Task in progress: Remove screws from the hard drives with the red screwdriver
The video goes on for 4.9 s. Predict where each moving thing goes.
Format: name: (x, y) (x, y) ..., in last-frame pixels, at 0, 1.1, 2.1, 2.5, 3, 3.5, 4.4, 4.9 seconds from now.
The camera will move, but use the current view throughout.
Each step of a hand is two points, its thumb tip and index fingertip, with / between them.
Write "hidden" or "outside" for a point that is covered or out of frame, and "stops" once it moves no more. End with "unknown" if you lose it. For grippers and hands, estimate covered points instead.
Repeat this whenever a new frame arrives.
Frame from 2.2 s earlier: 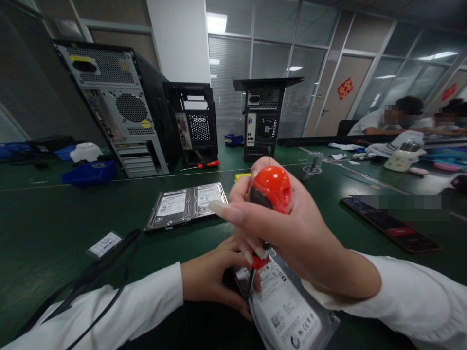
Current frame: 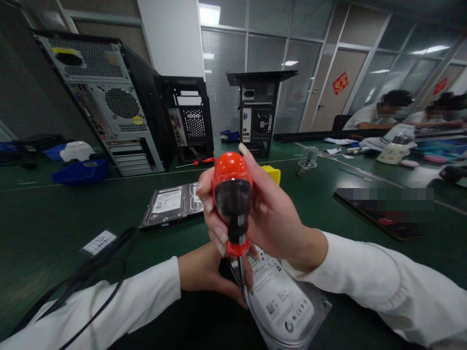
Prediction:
red and black screwdriver: (235, 219) (244, 218) (236, 228) (237, 229) (236, 222) (234, 220) stops
right hand: (238, 153)/(200, 194) (255, 149)/(213, 183) (239, 164)/(221, 192) (241, 162)/(223, 188) (244, 156)/(204, 164) (245, 154)/(198, 171) (248, 157)/(210, 182) (239, 168)/(214, 185)

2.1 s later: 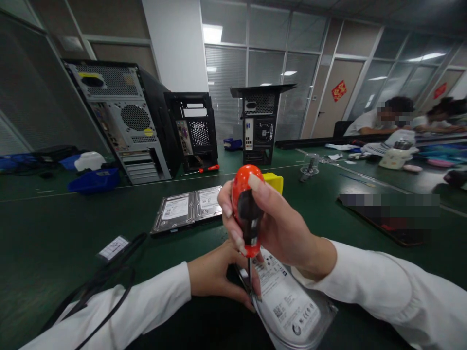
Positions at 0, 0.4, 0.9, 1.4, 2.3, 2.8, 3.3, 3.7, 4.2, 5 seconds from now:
left hand: (262, 319)/(262, 299) (262, 324)/(261, 299) (262, 320)/(260, 299) (260, 315)/(261, 298) (258, 315)/(263, 289) (259, 319)/(262, 289) (258, 318)/(263, 290) (260, 316)/(264, 292) stops
right hand: (251, 178)/(235, 199) (253, 177)/(236, 197) (253, 170)/(220, 177) (254, 169)/(215, 182) (256, 171)/(225, 191) (249, 179)/(228, 193) (250, 177)/(231, 195) (250, 184)/(235, 194) (239, 184)/(239, 192) (262, 169)/(224, 194)

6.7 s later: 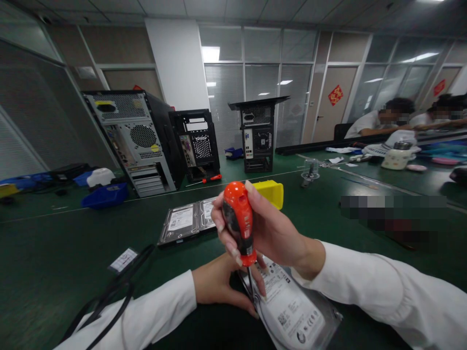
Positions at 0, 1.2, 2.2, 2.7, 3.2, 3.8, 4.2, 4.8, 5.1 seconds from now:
right hand: (249, 181)/(219, 208) (244, 189)/(207, 179) (233, 203)/(237, 187) (237, 203)/(231, 204) (235, 211)/(227, 198) (241, 203)/(232, 204) (255, 175)/(216, 206) (247, 186)/(215, 223) (247, 207)/(236, 224)

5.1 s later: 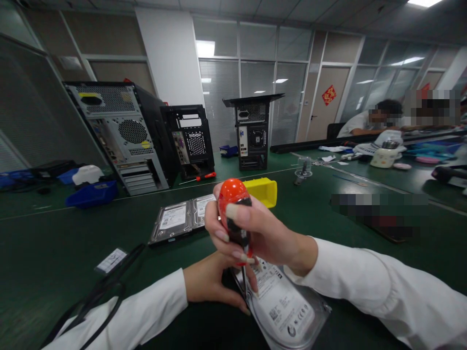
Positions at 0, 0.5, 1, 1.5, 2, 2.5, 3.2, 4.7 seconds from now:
red and black screwdriver: (239, 234) (236, 240) (235, 240) (228, 245) (229, 237) (239, 236) (237, 240) (231, 239)
right hand: (236, 203)/(226, 221) (242, 187)/(195, 234) (238, 176)/(205, 234) (224, 219)/(205, 223) (227, 184)/(192, 211) (232, 193)/(208, 197) (237, 181)/(198, 213) (230, 200)/(198, 190)

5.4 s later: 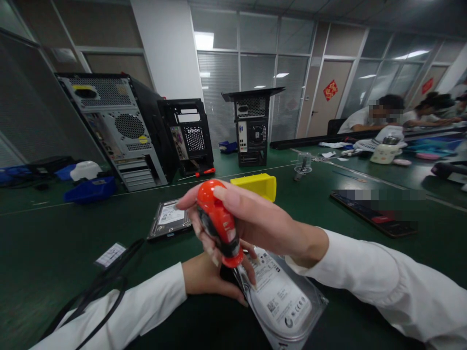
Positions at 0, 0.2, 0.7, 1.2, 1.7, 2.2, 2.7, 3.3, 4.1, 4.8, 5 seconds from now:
red and black screwdriver: (225, 237) (238, 231) (233, 238) (241, 230) (247, 227) (247, 223) (245, 224) (247, 220) (242, 223) (239, 228) (296, 167)
right hand: (222, 183)/(182, 208) (216, 220)/(219, 199) (223, 204)/(214, 216) (216, 210)/(223, 199) (214, 204)/(238, 195) (241, 174)/(225, 177) (252, 166)/(223, 195) (226, 197)/(232, 195) (226, 208)/(224, 185) (231, 201)/(222, 186) (304, 110)/(291, 116)

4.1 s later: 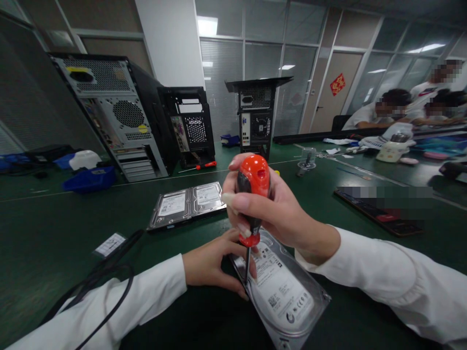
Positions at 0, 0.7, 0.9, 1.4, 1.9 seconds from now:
red and black screwdriver: (251, 216) (247, 222) (310, 157) (288, 194) (275, 207)
left hand: (254, 307)/(256, 280) (254, 313)/(255, 280) (249, 314)/(254, 282) (250, 315)/(256, 279) (238, 294)/(250, 219)
right hand: (234, 199)/(231, 173) (241, 190)/(229, 174) (327, 89)/(310, 97) (281, 199)/(277, 189) (274, 215)/(271, 205)

